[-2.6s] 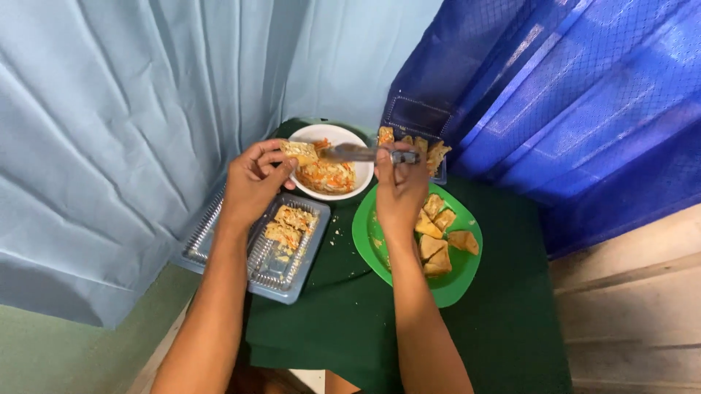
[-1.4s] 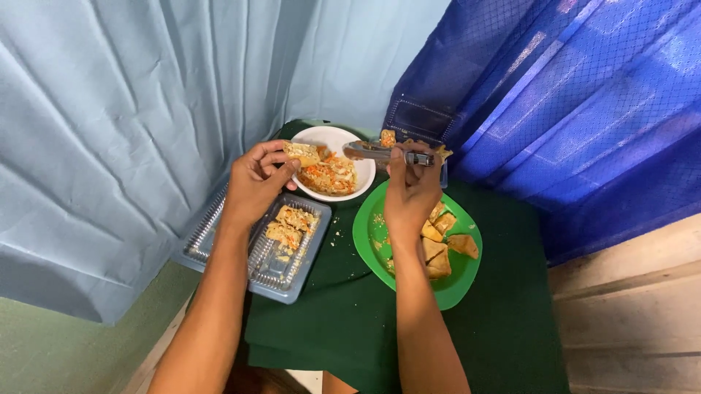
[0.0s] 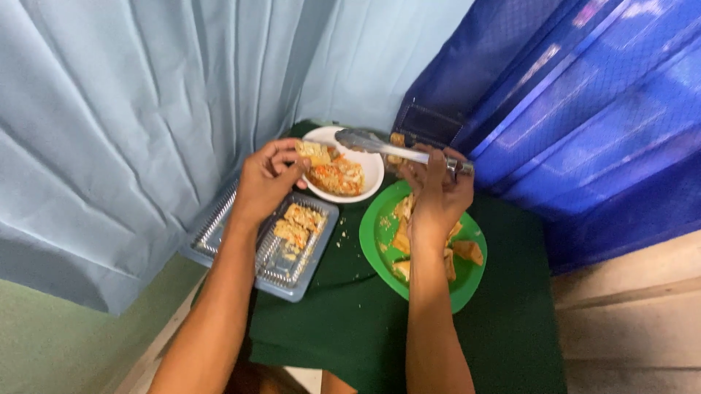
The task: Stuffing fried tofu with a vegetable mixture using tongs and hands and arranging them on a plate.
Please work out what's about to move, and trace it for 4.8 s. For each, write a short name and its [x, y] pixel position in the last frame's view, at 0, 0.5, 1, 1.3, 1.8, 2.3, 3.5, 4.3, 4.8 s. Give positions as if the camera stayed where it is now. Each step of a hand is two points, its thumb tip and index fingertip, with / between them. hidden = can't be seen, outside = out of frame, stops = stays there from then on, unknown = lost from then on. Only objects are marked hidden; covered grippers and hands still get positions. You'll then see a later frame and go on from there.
metal tongs: [403, 152] [386, 160] [403, 157] [392, 152] [395, 152] [373, 158] [398, 161] [405, 156] [392, 164]
right hand: [443, 155]/[447, 153] [401, 156]/[411, 151] [432, 155]/[436, 153] [436, 157]/[436, 157] [439, 155]/[439, 158] [414, 157]/[407, 166] [423, 162]/[429, 162] [440, 156]/[445, 155] [405, 157]/[415, 156]

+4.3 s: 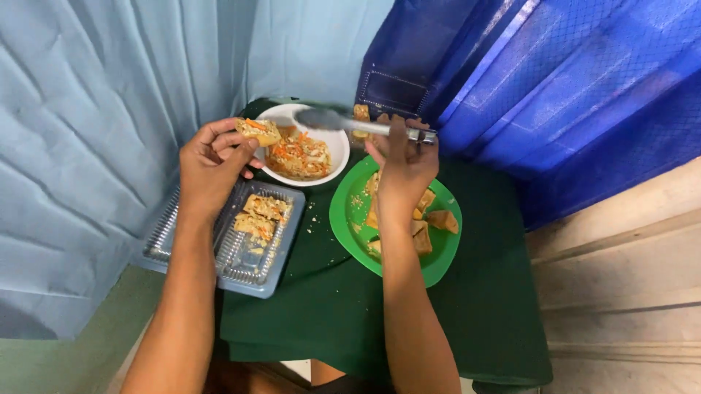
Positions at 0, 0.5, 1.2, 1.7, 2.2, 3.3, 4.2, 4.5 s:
metal tongs: [366, 126] [353, 136] [348, 127] [362, 130] [329, 140] [353, 125] [338, 125] [358, 123]
stuffed fried tofu with carrot bits: [259, 131] [265, 132] [275, 142] [272, 139] [264, 132] [275, 140] [279, 139] [281, 139]
left hand: [252, 144]/[239, 124] [259, 145]/[244, 126] [268, 151]/[258, 130] [265, 150]/[257, 130] [259, 144]/[247, 125] [268, 150]/[259, 130] stops
right hand: [402, 122]/[408, 121] [365, 127]/[376, 125] [387, 123]/[399, 117] [397, 125]/[399, 127] [340, 132]/[355, 125] [401, 126]/[398, 130] [386, 132]/[376, 139] [402, 123]/[403, 127]

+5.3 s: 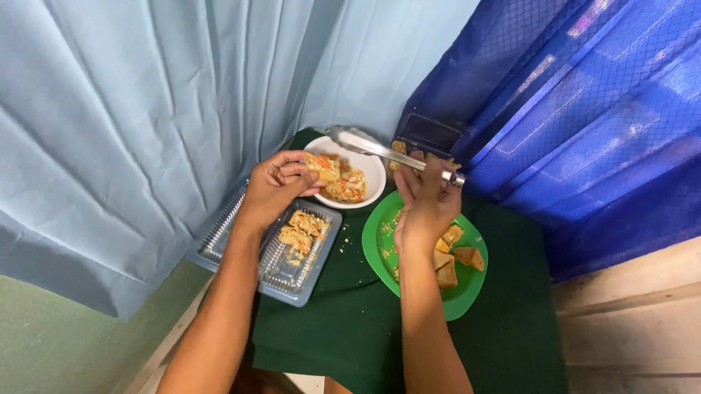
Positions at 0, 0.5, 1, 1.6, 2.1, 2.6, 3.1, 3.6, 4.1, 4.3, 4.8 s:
metal tongs: [396, 156] [367, 166] [374, 166] [401, 167] [390, 170] [389, 160] [391, 166] [381, 171] [376, 171] [369, 172] [380, 173]
stuffed fried tofu with carrot bits: [322, 167] [323, 171] [321, 167] [313, 160] [312, 163] [314, 164] [308, 164] [308, 166] [311, 170] [313, 171] [310, 162]
left hand: [314, 176]/[308, 158] [315, 178]/[309, 157] [314, 176]/[308, 157] [307, 170]/[299, 151] [305, 173]/[297, 154] [304, 173]/[299, 155] [303, 174]/[296, 155] [302, 175]/[294, 158] [307, 179]/[300, 159] [310, 179]/[301, 159] [305, 171]/[294, 154]
right hand: [439, 162]/[441, 164] [406, 170]/[396, 179] [415, 171]/[404, 179] [418, 166]/[428, 164] [404, 166]/[410, 164] [426, 160]/[435, 159] [432, 167]/[436, 170] [419, 173]/[415, 183] [416, 175]/[412, 183] [407, 173]/[403, 183] [396, 166]/[409, 166]

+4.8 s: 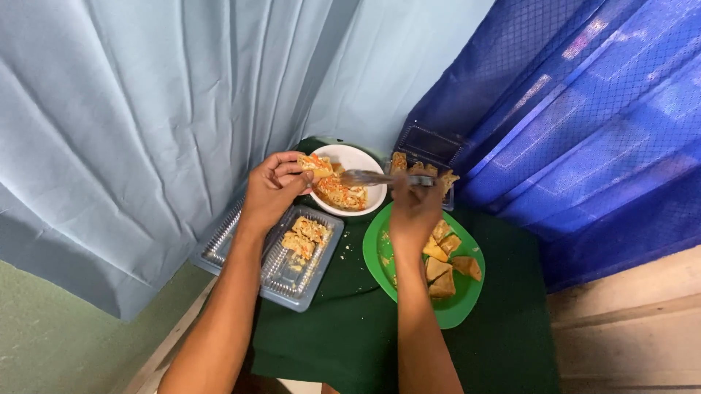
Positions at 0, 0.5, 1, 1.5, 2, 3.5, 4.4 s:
metal tongs: [386, 178] [376, 181] [371, 177] [389, 184] [367, 172] [401, 175] [363, 187]
right hand: [402, 172]/[413, 173] [392, 174]/[399, 174] [384, 171]/[394, 168] [407, 173]/[412, 174] [367, 171]/[379, 163] [438, 177]/[441, 174] [367, 195]/[388, 187]

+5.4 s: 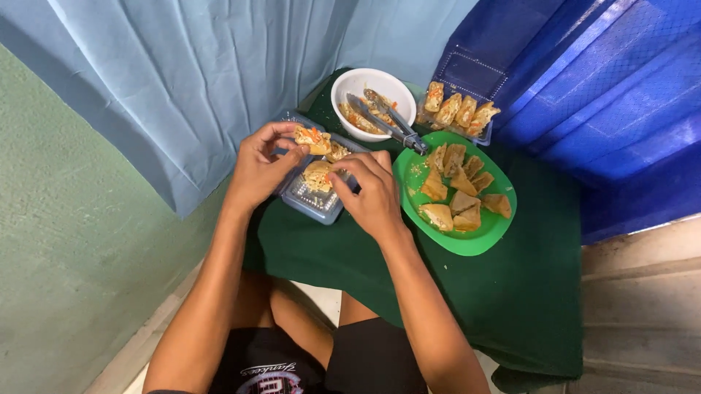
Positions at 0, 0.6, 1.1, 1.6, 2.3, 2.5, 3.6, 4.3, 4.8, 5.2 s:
stuffed fried tofu with carrot bits: [312, 140] [309, 144] [305, 140] [304, 142] [308, 143] [309, 143] [323, 150] [320, 149] [321, 146] [312, 146]
stuffed fried tofu piece: [318, 175] [329, 170] [325, 163] [325, 163] [323, 164] [328, 167] [327, 176] [328, 171] [328, 167] [326, 165]
left hand: [306, 153]/[297, 131] [302, 156]/[294, 133] [300, 151]/[289, 129] [300, 151]/[290, 129] [304, 152]/[295, 131] [304, 151]/[295, 131] [317, 158]/[311, 138] [314, 156]/[306, 136] [316, 153]/[309, 133] [305, 156]/[298, 132]
right hand: [331, 174]/[332, 165] [341, 170]/[339, 165] [325, 192]/[318, 191] [314, 192]/[315, 193] [327, 178]/[324, 170] [332, 179]/[328, 166] [351, 167]/[338, 165] [335, 184]/[339, 175] [328, 193]/[333, 200] [334, 177]/[338, 166]

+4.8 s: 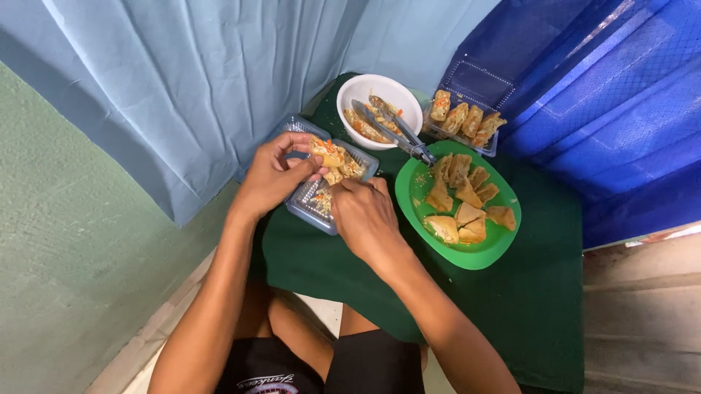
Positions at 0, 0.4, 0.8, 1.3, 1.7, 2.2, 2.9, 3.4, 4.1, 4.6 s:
stuffed fried tofu with carrot bits: [326, 153] [318, 153] [326, 172] [349, 170] [342, 178] [328, 190] [323, 189] [324, 182] [328, 177] [328, 175]
left hand: [322, 161]/[315, 140] [311, 163]/[304, 138] [314, 183]/[315, 159] [313, 181]/[332, 163] [318, 174]/[328, 160] [313, 173]/[320, 158] [310, 193]/[319, 158] [312, 188]/[322, 155] stops
right hand: [334, 201]/[338, 209] [339, 185]/[343, 173] [326, 194]/[332, 164] [355, 188]/[363, 166] [352, 198]/[355, 176] [335, 206]/[336, 187] [345, 198]/[341, 187] [332, 209]/[330, 210] [326, 206]/[333, 220] [334, 214]/[336, 222]

